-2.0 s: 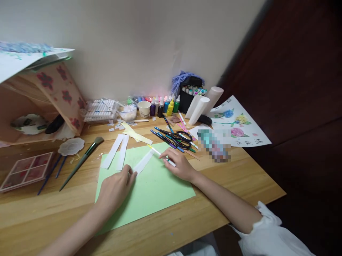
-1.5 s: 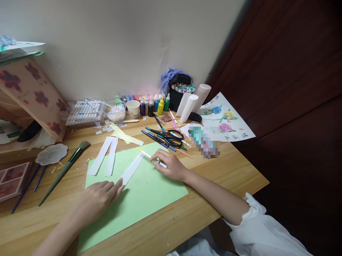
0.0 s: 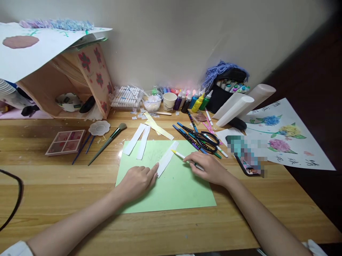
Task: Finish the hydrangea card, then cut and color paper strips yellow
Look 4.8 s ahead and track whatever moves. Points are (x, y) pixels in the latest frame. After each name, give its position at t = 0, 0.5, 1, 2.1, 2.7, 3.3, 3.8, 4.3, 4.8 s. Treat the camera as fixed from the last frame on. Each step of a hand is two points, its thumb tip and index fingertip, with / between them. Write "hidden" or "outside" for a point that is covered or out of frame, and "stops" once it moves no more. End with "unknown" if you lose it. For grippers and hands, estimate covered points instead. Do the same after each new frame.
white marker with yellow tip: (188, 160) (184, 164) (185, 162) (188, 154) (187, 150) (190, 149) (190, 152) (182, 157) (182, 159)
right hand: (192, 164)/(183, 164) (188, 167)/(181, 168) (190, 164)/(182, 165) (191, 157)/(185, 156) (190, 152)/(184, 151) (192, 152)/(187, 152) (193, 153)/(189, 154) (185, 159)/(181, 161) (186, 160)/(182, 161)

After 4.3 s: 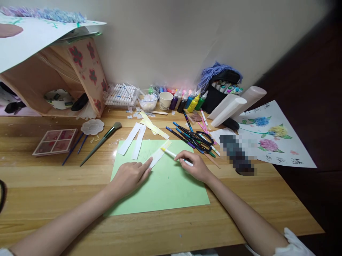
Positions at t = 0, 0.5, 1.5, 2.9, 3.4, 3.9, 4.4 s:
white marker with yellow tip: (177, 157) (177, 158) (181, 161) (172, 165) (174, 160) (173, 160) (172, 158)
right hand: (181, 159)/(176, 161) (181, 159)/(177, 161) (184, 162)/(180, 165) (177, 169)/(172, 172) (178, 165)/(172, 168) (176, 164)/(171, 166) (175, 162)/(170, 164)

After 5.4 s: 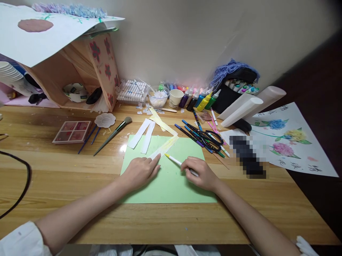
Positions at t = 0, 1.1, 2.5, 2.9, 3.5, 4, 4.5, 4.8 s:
left hand: (158, 167)/(160, 156) (152, 158)/(148, 159) (156, 159)/(156, 158) stops

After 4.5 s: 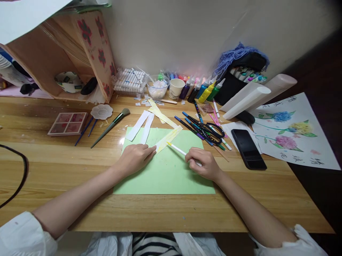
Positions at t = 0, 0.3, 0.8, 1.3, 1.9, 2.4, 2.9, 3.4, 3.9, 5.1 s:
white marker with yellow tip: (184, 154) (181, 152) (179, 152) (178, 152) (173, 156) (173, 154) (176, 152) (177, 148) (182, 147) (194, 134)
white paper strip: (168, 139) (168, 139) (169, 140) (168, 140) (167, 140) (168, 139) (168, 140) (168, 140) (167, 140) (168, 147)
left hand: (154, 152)/(154, 151) (154, 152)/(154, 150) (155, 155)/(155, 151) (157, 160)/(154, 157) (157, 160)/(154, 158) (157, 160)/(155, 157) (157, 160)/(154, 157) (156, 160)/(155, 156) (156, 160)/(155, 156) (151, 148)/(149, 153)
right hand: (189, 159)/(186, 165) (187, 158)/(184, 163) (184, 158)/(178, 158) (182, 158)/(174, 157) (178, 155)/(171, 157) (180, 153)/(172, 155) (182, 150)/(176, 155) (183, 149)/(177, 152) (189, 148)/(181, 150) (206, 136)/(201, 138)

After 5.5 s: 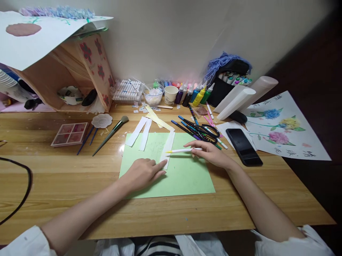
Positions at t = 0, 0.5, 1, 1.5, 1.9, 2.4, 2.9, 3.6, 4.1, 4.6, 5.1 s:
white marker with yellow tip: (184, 150) (184, 149) (184, 145) (186, 138) (191, 136) (190, 144) (184, 152) (184, 148) (187, 143) (189, 144) (181, 152)
white paper strip: (168, 150) (168, 149) (168, 149) (168, 149) (168, 149) (168, 149) (168, 150) (169, 141) stops
right hand: (192, 151)/(185, 148) (191, 150)/(184, 149) (191, 145)/(184, 142) (192, 139)/(186, 136) (196, 139)/(190, 137) (195, 144)/(188, 143) (190, 149)/(184, 149) (190, 148)/(183, 147) (193, 145)/(186, 144) (194, 144)/(188, 143) (187, 150)/(181, 150)

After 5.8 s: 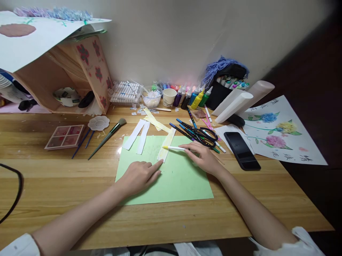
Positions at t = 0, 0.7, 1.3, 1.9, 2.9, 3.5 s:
white marker with yellow tip: (180, 149) (177, 155) (179, 152) (177, 159) (182, 158) (184, 158)
left hand: (158, 172)/(162, 161) (157, 171)/(158, 159) (155, 169)/(158, 163) (154, 162)/(162, 156) stops
right hand: (186, 150)/(179, 148) (185, 156)/(178, 155) (186, 154)/(180, 153) (183, 160)/(176, 159) (186, 157)/(180, 158) (189, 156)/(183, 158)

